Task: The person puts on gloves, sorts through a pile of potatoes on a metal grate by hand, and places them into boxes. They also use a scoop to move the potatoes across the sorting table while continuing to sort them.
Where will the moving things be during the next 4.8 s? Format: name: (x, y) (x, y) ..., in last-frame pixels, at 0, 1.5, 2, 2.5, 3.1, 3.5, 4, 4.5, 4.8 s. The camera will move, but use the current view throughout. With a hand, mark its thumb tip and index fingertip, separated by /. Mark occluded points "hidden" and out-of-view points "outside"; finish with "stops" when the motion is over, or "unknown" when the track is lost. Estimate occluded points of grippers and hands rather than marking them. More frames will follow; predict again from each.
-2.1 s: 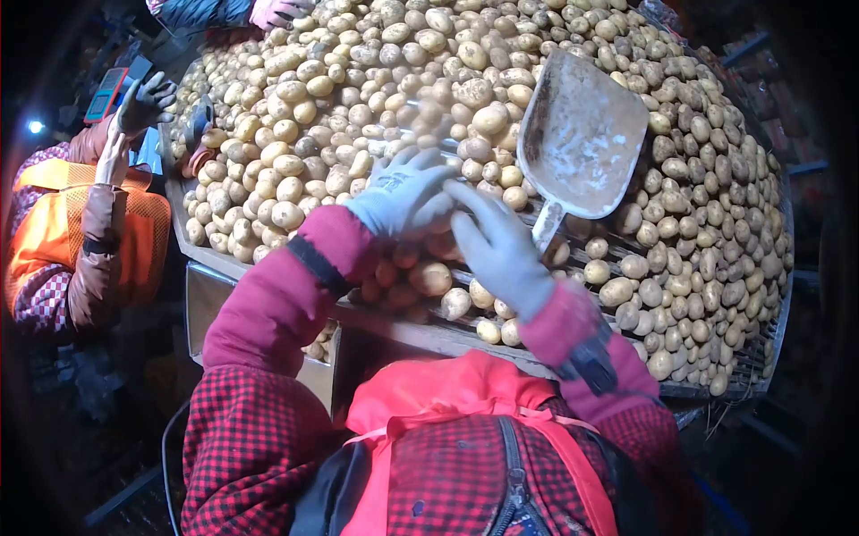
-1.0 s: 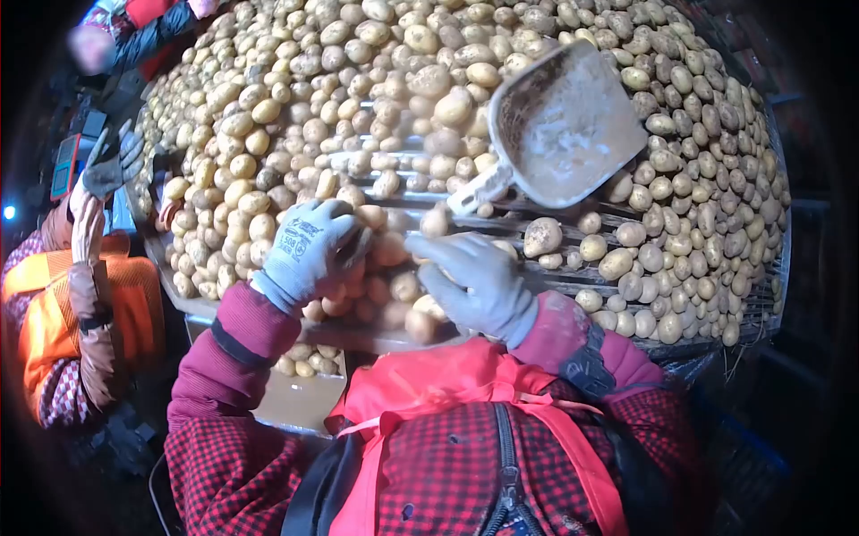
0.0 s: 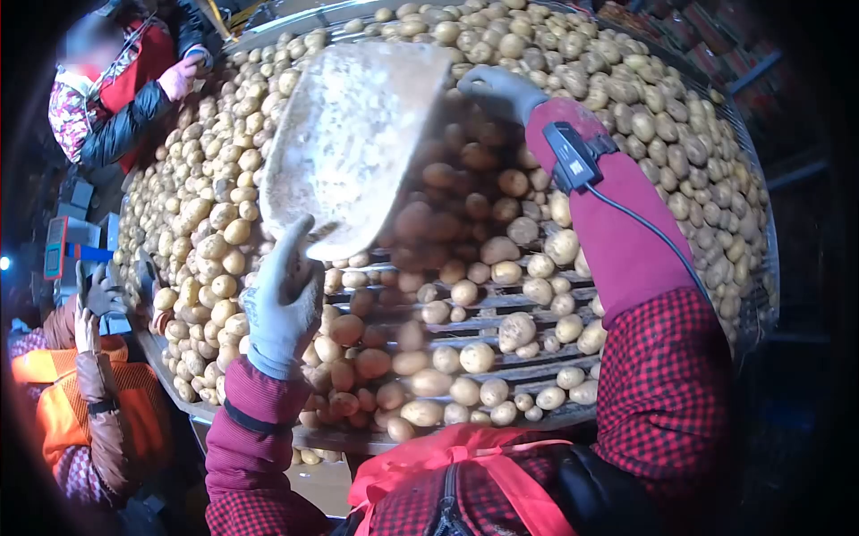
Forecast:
metal scoop: (352, 147) (472, 127) stops
left hand: (313, 271)/(302, 223) (360, 420)/(360, 390) (357, 344)/(373, 319) (331, 381)/(331, 362) (398, 399)/(400, 380) (416, 321)/(430, 283) (402, 312)/(398, 295) (419, 338)/(429, 305) (360, 250)/(364, 223)
right hand: (462, 93)/(465, 85) (384, 396)/(370, 364) (383, 282)/(378, 262) (467, 277)/(462, 264) (435, 254)/(429, 239) (457, 302)/(447, 276) (462, 307)/(433, 304) (456, 312)/(419, 298) (452, 312)/(416, 310)

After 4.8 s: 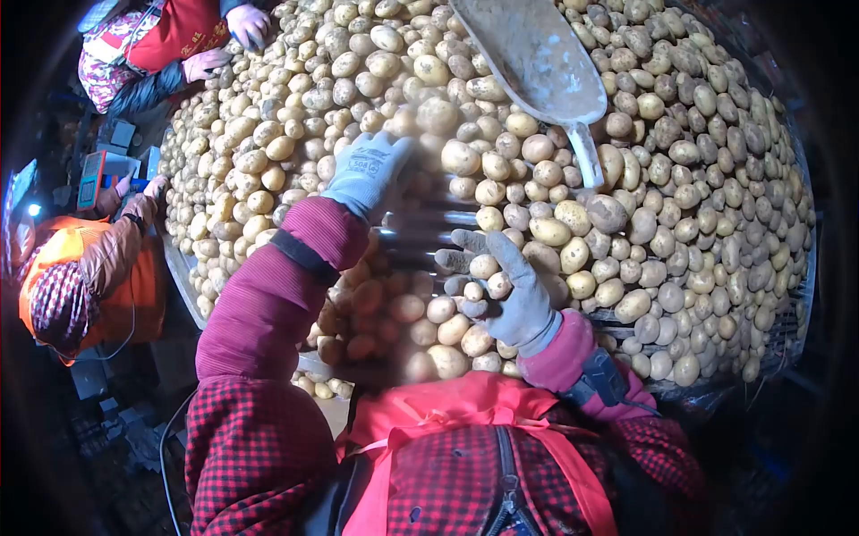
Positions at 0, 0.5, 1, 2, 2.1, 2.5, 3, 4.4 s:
handful of small potatoes: (486, 279) (476, 278) (514, 273) (583, 150) (584, 103) (551, 101) stops
left hand: (405, 171)/(412, 144) (444, 203)/(444, 154) (433, 238)/(447, 205) (434, 241)/(449, 219) (431, 220)/(447, 194) (439, 189)/(448, 179) (458, 207)/(466, 182) (396, 212)/(411, 188)
right hand: (494, 243)/(456, 237) (484, 261)/(462, 238) (547, 227)/(487, 223) (619, 118)/(571, 103) (608, 80)/(576, 66) (585, 64)/(571, 57) (491, 227)/(455, 220) (520, 227)/(488, 210)

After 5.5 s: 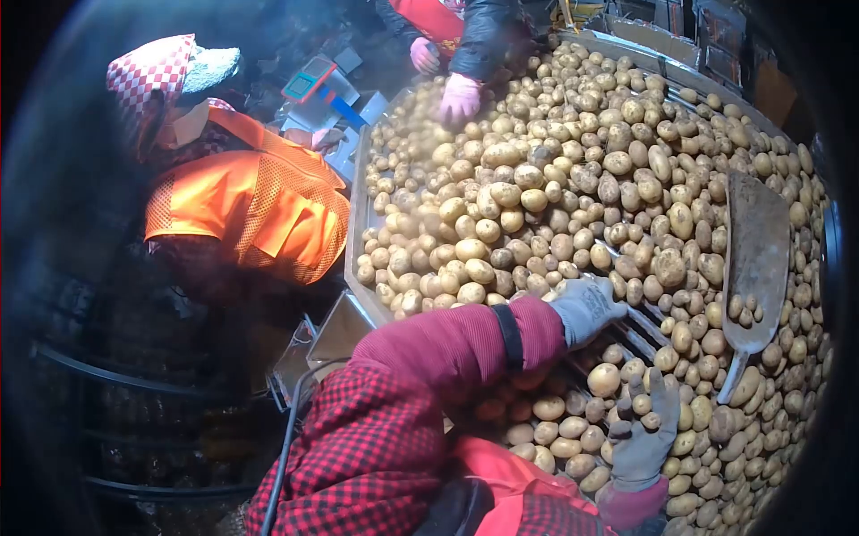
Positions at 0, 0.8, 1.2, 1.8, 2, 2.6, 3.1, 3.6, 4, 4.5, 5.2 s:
handful of small potatoes: (644, 409) (629, 411) (622, 412) (618, 412) (616, 411) (738, 348) (757, 305) (757, 305) hidden hidden hidden
small potato: hidden hidden hidden hidden hidden hidden hidden (618, 291) (769, 290) (762, 294) hidden
left hand: (605, 318)/(612, 316) (617, 445)/(657, 422) (563, 347)/(579, 323) (558, 312)/(599, 278) (566, 316)/(600, 276) (563, 311)/(587, 277) (562, 310)/(586, 286) (623, 302)/(629, 290) (759, 304)/(778, 262) (575, 325)/(589, 296) (580, 367)/(607, 344)
right hand: (672, 390)/(655, 370) (651, 406)/(628, 380) (663, 400)/(642, 377) (663, 399)/(633, 377) (661, 400)/(629, 377) (765, 358)/(757, 331) (708, 418)/(702, 383) (665, 420)/(653, 394) (668, 417)/(656, 393) (660, 416)/(650, 386) (658, 397)/(645, 369)

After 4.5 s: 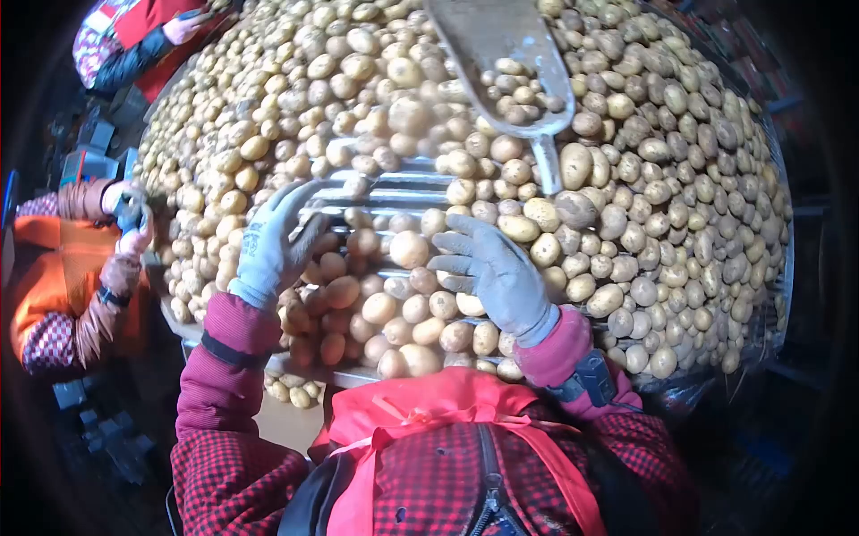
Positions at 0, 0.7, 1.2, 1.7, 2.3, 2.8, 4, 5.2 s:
left hand: (325, 220)/(321, 186) (377, 253)/(386, 217) (382, 238)/(387, 229) (385, 226)/(382, 176) (239, 148)/(236, 118) (339, 223)/(330, 182) (313, 173)/(304, 140) (227, 121)/(267, 98)
right hand: (478, 239)/(448, 222) (456, 223)/(428, 210) (453, 232)/(429, 218) (429, 219)/(401, 213) (414, 253)/(401, 231) (429, 223)/(386, 231) (438, 206)/(390, 216) (445, 58)/(450, 25)

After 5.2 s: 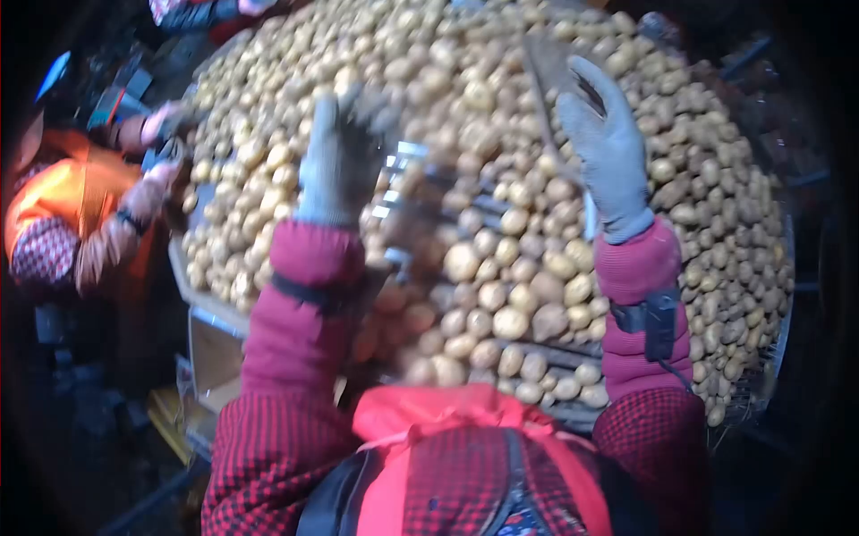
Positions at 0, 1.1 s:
left hand: (324, 95)/(361, 85) (394, 93)/(392, 83)
right hand: (555, 105)/(559, 75) (394, 301)/(390, 255)

